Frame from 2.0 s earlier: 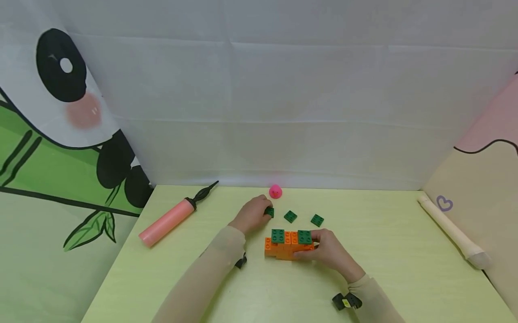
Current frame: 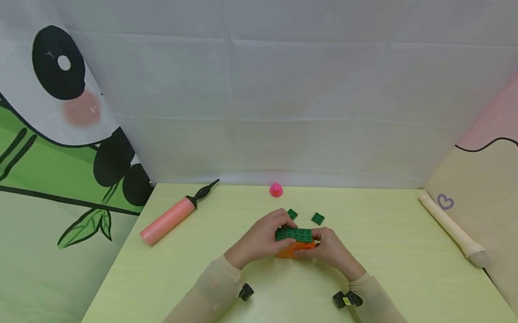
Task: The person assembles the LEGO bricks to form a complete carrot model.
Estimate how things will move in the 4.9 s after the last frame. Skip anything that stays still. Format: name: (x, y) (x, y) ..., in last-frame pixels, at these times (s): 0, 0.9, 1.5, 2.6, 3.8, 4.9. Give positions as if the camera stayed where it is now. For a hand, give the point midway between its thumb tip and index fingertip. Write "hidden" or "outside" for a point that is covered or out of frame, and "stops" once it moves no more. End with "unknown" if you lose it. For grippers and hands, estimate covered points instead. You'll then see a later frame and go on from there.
small green LEGO brick: (318, 218) (318, 218) (318, 218) (318, 218) (316, 217) (311, 228)
left hand: (288, 235) (286, 235) (282, 235) (271, 240) stops
right hand: (290, 247) (288, 248) (287, 248) (295, 243) (309, 219) (303, 230)

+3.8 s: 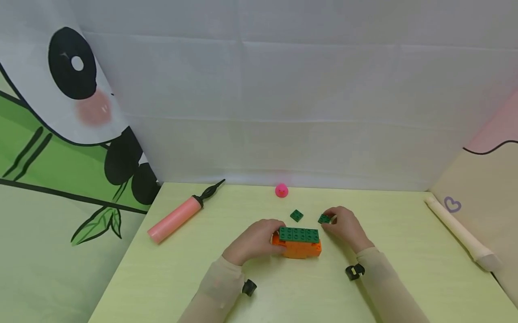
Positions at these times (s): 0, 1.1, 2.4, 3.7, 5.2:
small green LEGO brick: (325, 219) (321, 231) stops
left hand: (279, 240) (279, 240) (278, 240) (279, 241) (288, 214)
right hand: (315, 220) (311, 232) (304, 233) (300, 242) (300, 242)

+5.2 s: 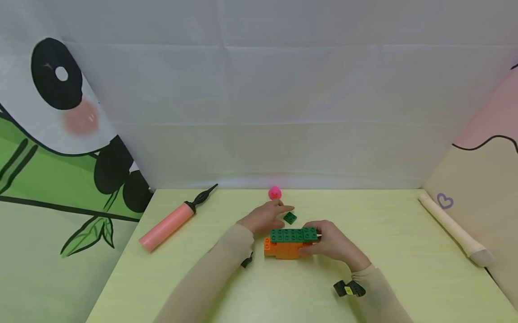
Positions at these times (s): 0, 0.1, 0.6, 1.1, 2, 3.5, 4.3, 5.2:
orange and green LEGO carrot model: (289, 245) (289, 245) (289, 245) (289, 244) (290, 241) (294, 227) (293, 228) (291, 224)
small green LEGO brick: (291, 235) (291, 235) (290, 235) (291, 234) (291, 230) (295, 218) (294, 218) (291, 208)
small green LEGO brick: (310, 234) (310, 234) (310, 234) (311, 233) (312, 228) (314, 215) (313, 217) (309, 206)
small green LEGO brick: (290, 218) (290, 218) (282, 220) (275, 216) (271, 227) (277, 216) (276, 216) (274, 205)
left hand: (281, 216) (283, 218) (277, 220) (271, 216) (267, 229) (272, 221) (270, 231) (264, 227)
right hand: (292, 244) (292, 244) (292, 245) (292, 245) (294, 241) (297, 229) (299, 230) (304, 226)

